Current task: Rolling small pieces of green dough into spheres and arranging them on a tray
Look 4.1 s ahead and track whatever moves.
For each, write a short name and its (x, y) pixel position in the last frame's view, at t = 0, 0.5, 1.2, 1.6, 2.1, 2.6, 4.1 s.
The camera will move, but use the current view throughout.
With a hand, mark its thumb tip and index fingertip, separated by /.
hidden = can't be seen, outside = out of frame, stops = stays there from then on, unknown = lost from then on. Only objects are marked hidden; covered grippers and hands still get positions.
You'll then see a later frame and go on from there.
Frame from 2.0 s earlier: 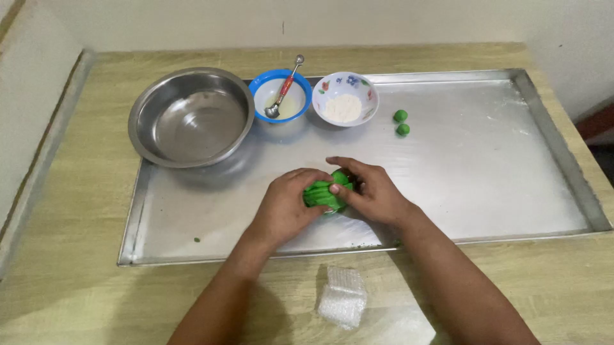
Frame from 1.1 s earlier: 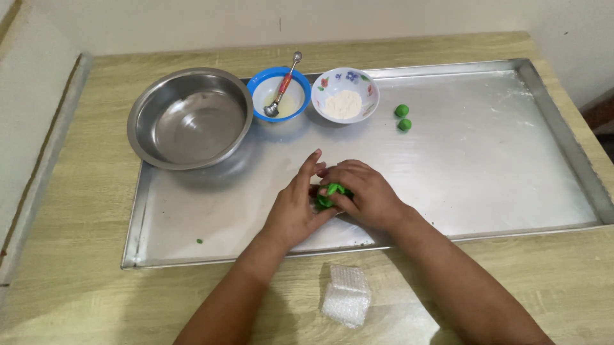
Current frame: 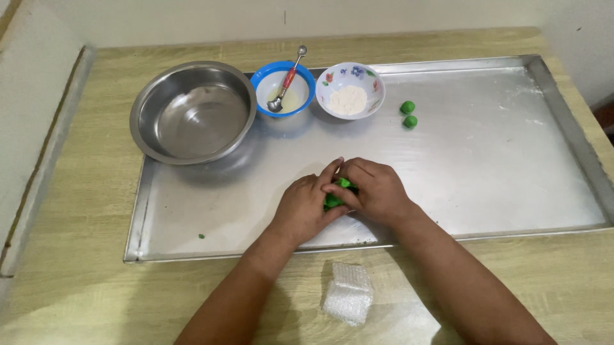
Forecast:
large lump of green dough: (336, 195) (348, 188) (345, 202) (339, 194) (336, 193) (340, 193) (247, 208)
left hand: (349, 210)/(339, 157) (344, 199)/(342, 177) (351, 214)/(355, 179) (349, 199)/(346, 188) (338, 199)/(340, 176) (338, 190)/(340, 177) (327, 193)/(326, 159)
right hand: (327, 185)/(341, 180) (350, 151)/(360, 165) (326, 194)/(338, 196) (339, 172)/(350, 175) (330, 186)/(339, 176) (344, 166)/(351, 162) (369, 133)/(355, 147)

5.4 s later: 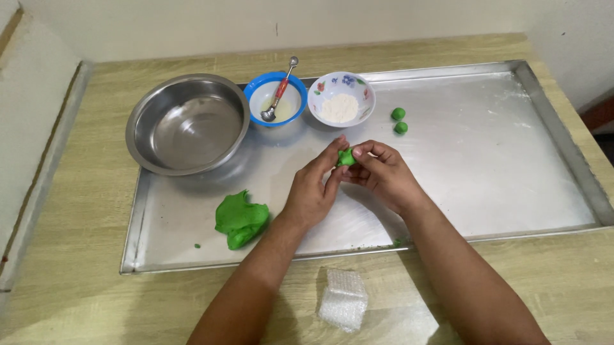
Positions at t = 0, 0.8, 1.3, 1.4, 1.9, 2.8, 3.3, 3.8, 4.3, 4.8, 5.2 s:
left hand: (343, 168)/(343, 137) (352, 176)/(353, 154) (353, 177)/(353, 144) (353, 178)/(354, 146) (355, 179)/(354, 152) (349, 171)/(350, 153) (343, 170)/(343, 161) (338, 171)/(339, 161) (337, 167)/(338, 157) (335, 163)/(335, 154) (338, 169)/(339, 158)
right hand: (353, 151)/(348, 151) (348, 167)/(351, 156) (353, 167)/(356, 160) (349, 172)/(355, 160) (351, 167)/(355, 152) (349, 165)/(353, 157) (343, 171)/(348, 160) (345, 168)/(351, 159) (346, 169)/(352, 160) (349, 167)/(355, 159) (342, 169)/(351, 161)

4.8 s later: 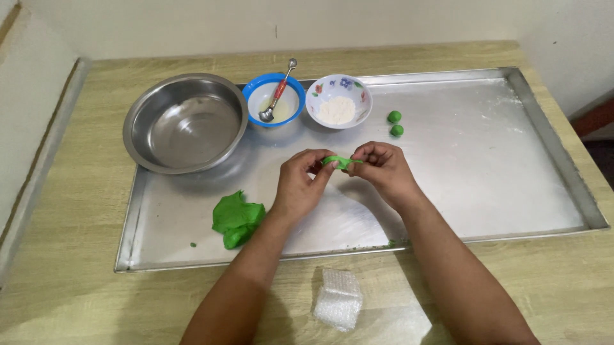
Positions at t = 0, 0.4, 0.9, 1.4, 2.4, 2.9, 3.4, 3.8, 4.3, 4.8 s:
small green dough ball: (345, 163) (348, 164) (354, 166) (361, 155) (345, 169) (341, 164) (341, 168) (343, 166) (347, 163) (348, 163)
small green dough scrap: hidden hidden (313, 152) (271, 165) (254, 197) stops
left hand: (334, 163)/(334, 154) (337, 169)/(338, 159) (313, 154)/(315, 146) (281, 163)/(292, 156) (342, 175)/(347, 143) (340, 171)/(338, 158) (338, 173)/(342, 159) (338, 175)/(340, 169) (346, 175)/(345, 158) (345, 171)/(346, 159)
right hand: (347, 167)/(353, 159) (341, 169)/(349, 162) (343, 170)/(349, 162) (347, 161)/(357, 150) (345, 161)/(345, 140) (351, 170)/(347, 133) (345, 175)/(341, 138) (338, 176)/(335, 140) (344, 173)/(343, 134) (340, 171)/(345, 135)

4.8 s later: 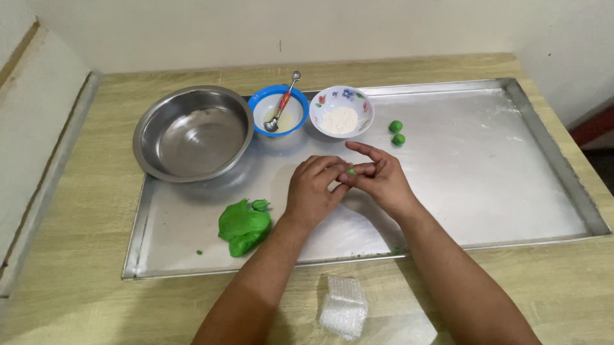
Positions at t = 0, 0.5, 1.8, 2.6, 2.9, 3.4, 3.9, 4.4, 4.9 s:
small green dough ball: (351, 172) (344, 173) (343, 182) (345, 172) (347, 172) (350, 170) (350, 169) (346, 169) (344, 169)
left hand: (348, 179)/(349, 167) (348, 179)/(354, 153) (351, 183)/(345, 174) (347, 181)/(350, 159) stops
right hand: (344, 179)/(347, 144) (349, 168)/(350, 148) (341, 188)/(336, 155) (343, 180)/(342, 147) (346, 176)/(345, 147) (345, 176)/(348, 147) (344, 175)/(346, 149) (344, 176)/(345, 150) (346, 175)/(349, 142)

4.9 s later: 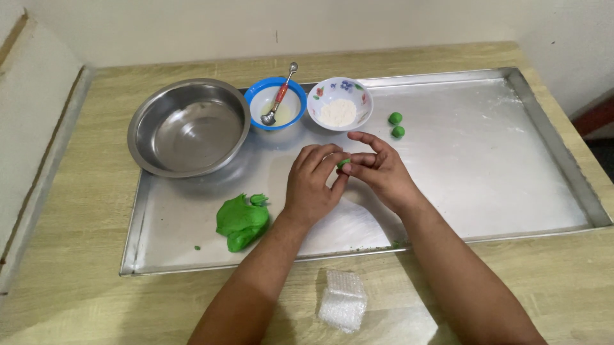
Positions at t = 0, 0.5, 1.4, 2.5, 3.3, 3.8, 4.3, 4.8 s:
left hand: (345, 167)/(348, 153) (346, 167)/(349, 155) (345, 167)/(343, 150) (347, 174)/(342, 141) (347, 170)/(347, 145) (345, 170)/(345, 152) (342, 172)/(344, 157) (342, 176)/(344, 159)
right hand: (345, 169)/(349, 135) (346, 169)/(352, 133) (349, 164)/(349, 139) (344, 165)/(347, 141) (342, 167)/(343, 146) (338, 170)/(344, 142) stops

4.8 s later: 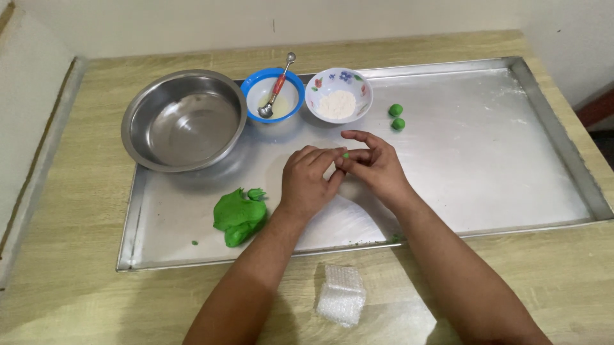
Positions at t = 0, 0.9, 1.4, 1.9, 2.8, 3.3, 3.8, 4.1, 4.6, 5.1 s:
right hand: (337, 164)/(341, 134) (339, 166)/(340, 134) (337, 166)/(342, 130) (339, 166)/(341, 132) (337, 166)/(336, 142) (336, 162)/(336, 150) stops

